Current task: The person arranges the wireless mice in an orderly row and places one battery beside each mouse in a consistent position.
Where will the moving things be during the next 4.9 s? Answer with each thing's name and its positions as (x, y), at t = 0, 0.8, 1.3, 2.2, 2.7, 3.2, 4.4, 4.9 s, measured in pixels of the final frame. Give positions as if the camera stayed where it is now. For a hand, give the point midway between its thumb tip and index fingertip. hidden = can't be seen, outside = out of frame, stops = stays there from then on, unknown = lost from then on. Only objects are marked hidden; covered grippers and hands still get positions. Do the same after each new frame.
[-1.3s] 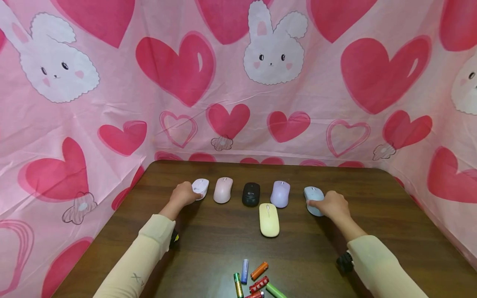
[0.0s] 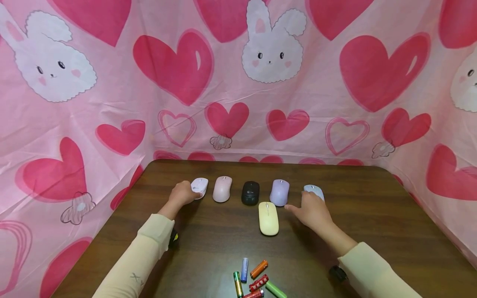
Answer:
pale yellow wireless mouse: (268, 218) (268, 217) (268, 216) (267, 215) (277, 206) (288, 202) (313, 193) (321, 192)
right hand: (295, 204) (266, 224) (266, 226) (269, 227) (279, 219) (291, 215) (317, 206) (324, 204)

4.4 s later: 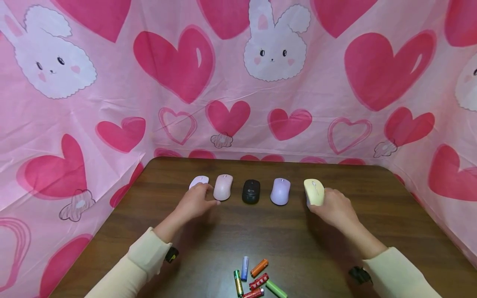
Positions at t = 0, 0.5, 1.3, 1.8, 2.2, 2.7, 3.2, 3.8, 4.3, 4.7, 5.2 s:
pale yellow wireless mouse: (315, 193) (322, 192) (335, 193) (341, 194) (343, 195) (346, 196) (346, 198) stops
left hand: (215, 198) (220, 206) (224, 220) (232, 236) (235, 251) (237, 269) (236, 276) (234, 279) stops
right hand: (318, 206) (325, 204) (339, 204) (344, 205) (348, 205) (350, 206) stops

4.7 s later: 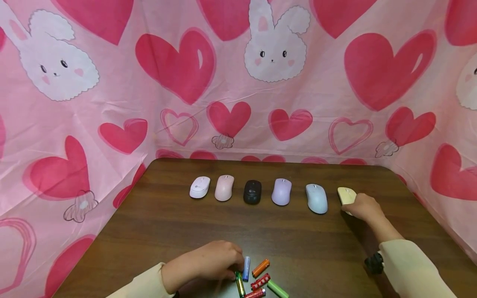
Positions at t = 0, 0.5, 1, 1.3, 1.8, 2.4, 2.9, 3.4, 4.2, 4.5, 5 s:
green and gold battery: (240, 284) (240, 284) (240, 284) (240, 284) (236, 283) (231, 271) (217, 238) (206, 224) (197, 213) (196, 211) (195, 208)
left hand: (237, 281) (237, 281) (236, 280) (235, 280) (231, 281) (223, 270) (209, 241) (198, 228) (189, 216) (188, 214) (187, 212)

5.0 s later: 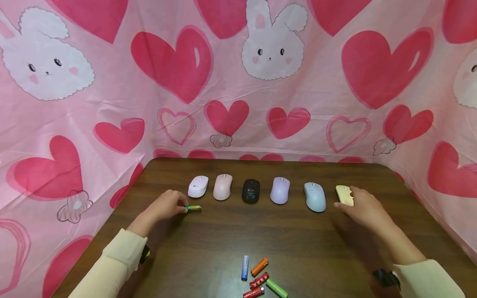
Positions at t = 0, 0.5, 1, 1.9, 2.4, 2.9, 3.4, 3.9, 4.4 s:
right hand: (345, 200) (331, 200) (315, 213) (296, 241) (286, 267) (281, 294) outside outside outside

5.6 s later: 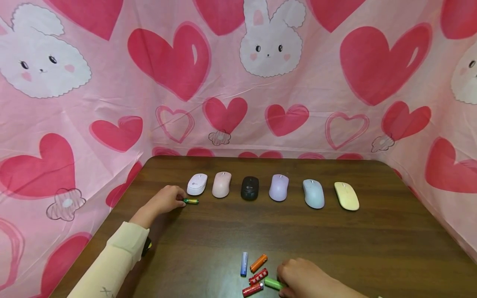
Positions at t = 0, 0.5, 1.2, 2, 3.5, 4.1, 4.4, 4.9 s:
light green battery: (275, 285) (274, 284) (271, 259) (266, 236) (249, 211) (242, 207) (237, 205) (230, 205)
left hand: (184, 204) (183, 204) (184, 204) (201, 214) (238, 248) (244, 257) stops
right hand: (284, 297) (284, 296) (280, 269) (272, 246) (255, 217) (246, 213) (241, 212) (234, 209)

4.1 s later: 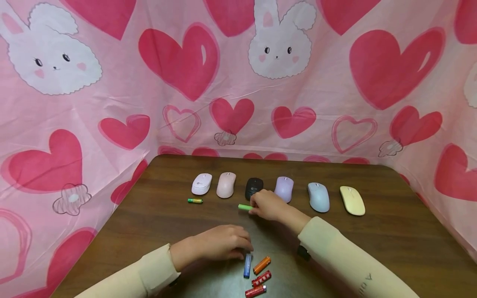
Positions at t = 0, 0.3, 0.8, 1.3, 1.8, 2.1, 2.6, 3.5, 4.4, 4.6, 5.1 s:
light green battery: (247, 208) (241, 206) (234, 206) (228, 206) stops
right hand: (250, 214) (246, 213) (239, 210) (232, 211) (230, 209) (230, 208) (229, 209) (229, 210) (231, 208) (233, 206) (238, 208)

